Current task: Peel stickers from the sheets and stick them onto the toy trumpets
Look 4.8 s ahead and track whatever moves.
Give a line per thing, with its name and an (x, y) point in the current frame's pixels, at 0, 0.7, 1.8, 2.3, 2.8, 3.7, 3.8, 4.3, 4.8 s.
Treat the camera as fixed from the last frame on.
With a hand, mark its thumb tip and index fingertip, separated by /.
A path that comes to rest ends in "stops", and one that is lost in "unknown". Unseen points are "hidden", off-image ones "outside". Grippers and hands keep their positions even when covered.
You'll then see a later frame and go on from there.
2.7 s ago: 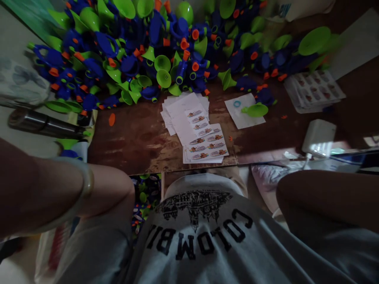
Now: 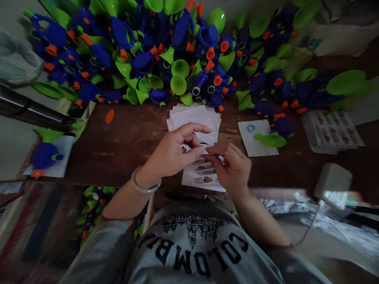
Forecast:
partly used sticker sheet: (197, 151) (196, 152) (205, 130) (207, 128) (197, 118) stops
blue and green toy trumpet: (262, 107) (262, 107) (262, 107) (281, 94) (195, 141) (193, 139) (194, 139) (197, 139) (199, 137)
oval printed sticker: hidden hidden (267, 95) (332, 52) (285, 87) (212, 144) (209, 143) stops
oval printed sticker: hidden (224, 116) (313, 78) outside (356, 53) (266, 92) (270, 91) (276, 95) (268, 92)
left hand: (206, 150)/(210, 132) (204, 125)/(202, 107) (211, 107)/(216, 103) (211, 129)/(215, 119) (197, 147)/(189, 118) (183, 141)/(187, 124) (186, 146)/(186, 122) (203, 156)/(182, 123) (207, 153)/(191, 123)
right hand: (206, 153)/(204, 154) (214, 159)/(235, 141) (235, 128)/(234, 124) (289, 69)/(263, 73) unknown

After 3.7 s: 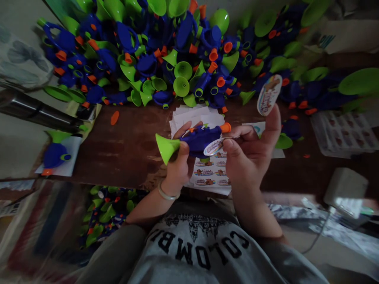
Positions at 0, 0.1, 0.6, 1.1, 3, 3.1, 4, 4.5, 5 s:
blue and green toy trumpet: (195, 140) (196, 140) (198, 140) (203, 138) (219, 139) (216, 138) (229, 139) (233, 136) (136, 131)
oval printed sticker: (269, 95) (273, 94) (277, 97) (272, 95) (224, 106) (210, 142) (220, 150) (217, 147) (173, 139)
left hand: (184, 144)/(189, 126) (187, 149)/(188, 124) (205, 159)/(184, 126) (208, 156)/(192, 125) (223, 172)/(207, 128) (217, 164)/(204, 124) (213, 161)/(214, 129) (209, 160)/(210, 131) (162, 145)/(154, 131)
right hand: (221, 140)/(271, 104) (217, 141)/(276, 108) (213, 144)/(275, 111) (219, 141)/(275, 110) (195, 192)/(235, 144) (216, 185)/(237, 147) (225, 145)/(230, 143) (228, 137)/(251, 119) (209, 141)/(222, 124)

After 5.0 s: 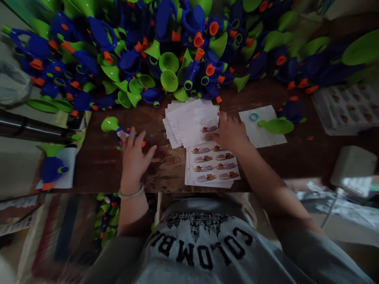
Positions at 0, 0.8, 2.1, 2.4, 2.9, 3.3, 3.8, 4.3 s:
partly used sticker sheet: (200, 126) (185, 135) (187, 141) (185, 137) (188, 147) (195, 129) (199, 126) (185, 119)
blue and green toy trumpet: hidden hidden hidden hidden hidden hidden (221, 52) (236, 107)
oval printed sticker: (162, 141) (123, 137) stops
oval printed sticker: hidden hidden hidden hidden hidden (252, 63) outside (319, 49)
oval printed sticker: hidden hidden (219, 112) (210, 129) (206, 160) (282, 56) outside outside
left hand: (157, 147)/(148, 132) (188, 119)/(178, 98) (177, 113)/(169, 107) (179, 114)/(171, 108) (177, 115)/(176, 111) (191, 111)/(192, 110) (195, 123)/(196, 118) (191, 124)/(193, 116)
right hand: (206, 135)/(217, 116) (203, 142)/(207, 118) (213, 154)/(222, 127) (215, 149)/(217, 130) (213, 178)/(206, 182) (224, 114)/(273, 73) (228, 51)/outside (281, 91)/outside

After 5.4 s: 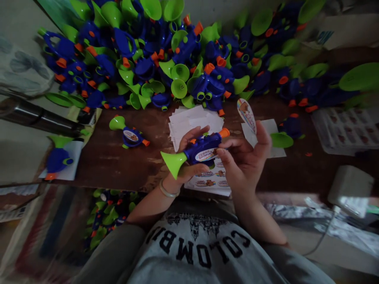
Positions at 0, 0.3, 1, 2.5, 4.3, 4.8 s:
blue and green toy trumpet: (200, 149) (200, 149) (203, 149) (214, 136) (219, 143) (136, 136)
oval printed sticker: (246, 114) (242, 116) (248, 115) (215, 134) (216, 145) (184, 148)
left hand: (208, 169)/(199, 128) (209, 168)/(203, 132) (209, 164)/(205, 135) (211, 161)/(201, 130) (205, 158)/(200, 136) (148, 145)/(143, 132)
right hand: (215, 151)/(255, 121) (217, 151)/(254, 121) (217, 152)/(257, 124) (204, 186)/(214, 148) (213, 143)/(260, 108) (214, 166)/(214, 155)

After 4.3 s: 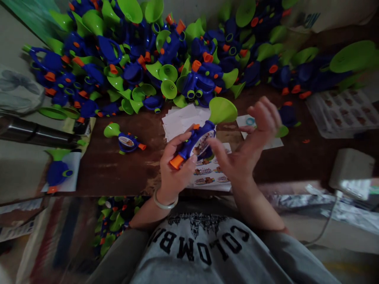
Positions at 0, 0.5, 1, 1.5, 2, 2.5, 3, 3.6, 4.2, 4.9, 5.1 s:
full sticker sheet: (208, 171) (208, 171) (209, 168) (216, 167) (200, 138) (202, 151) (198, 154) (198, 138) (203, 129) (196, 120) (196, 120)
blue and green toy trumpet: (200, 141) (126, 142) (139, 156) stops
blue and green toy trumpet: hidden hidden hidden hidden hidden hidden hidden (192, 82) (192, 82) (150, 74) (201, 135)
oval printed sticker: (203, 144) (168, 150) (151, 154) (140, 156) stops
oval printed sticker: hidden hidden hidden hidden hidden hidden hidden hidden hidden (234, 118) (272, 87)
oval printed sticker: hidden hidden hidden hidden hidden hidden hidden (214, 121) (181, 173) (334, 94) (364, 95)
left hand: (197, 156)/(189, 136) (144, 149)/(137, 136) (189, 156)/(185, 138) (186, 132)/(188, 129) (188, 145)/(181, 125) (195, 152)/(191, 150) (193, 148)/(199, 154) (186, 144)/(194, 147) (197, 106)/(190, 90) (151, 81)/(142, 78) (192, 122)/(192, 119)
right hand: (203, 141)/(243, 101) (211, 164)/(210, 153) (215, 176)/(206, 177) (239, 165)/(229, 166) (222, 153)/(223, 132) (225, 149)/(221, 148) (202, 166)/(197, 170) (209, 151)/(206, 137) (193, 185)/(181, 195) (234, 151)/(317, 120) (236, 159)/(330, 126)

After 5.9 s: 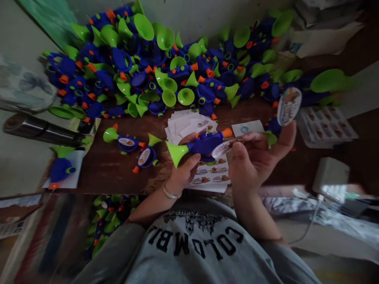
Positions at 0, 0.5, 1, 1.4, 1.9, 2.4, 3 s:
blue and green toy trumpet: (203, 145) (205, 147) (204, 145) (203, 145) (200, 145) (200, 145) (196, 153)
oval printed sticker: (222, 149) (210, 150) (209, 150) (208, 149) (206, 150) (202, 149) hidden
oval printed sticker: (289, 106) (281, 116) (276, 113) (272, 111) (276, 100) (237, 107) (208, 142)
left hand: (200, 153)/(199, 136) (205, 162)/(194, 142) (205, 160)/(196, 145) (202, 156)/(195, 146) (202, 160)/(195, 150) (197, 148)/(197, 139) (199, 165)/(189, 135)
right hand: (231, 144)/(288, 126) (214, 149)/(274, 128) unknown

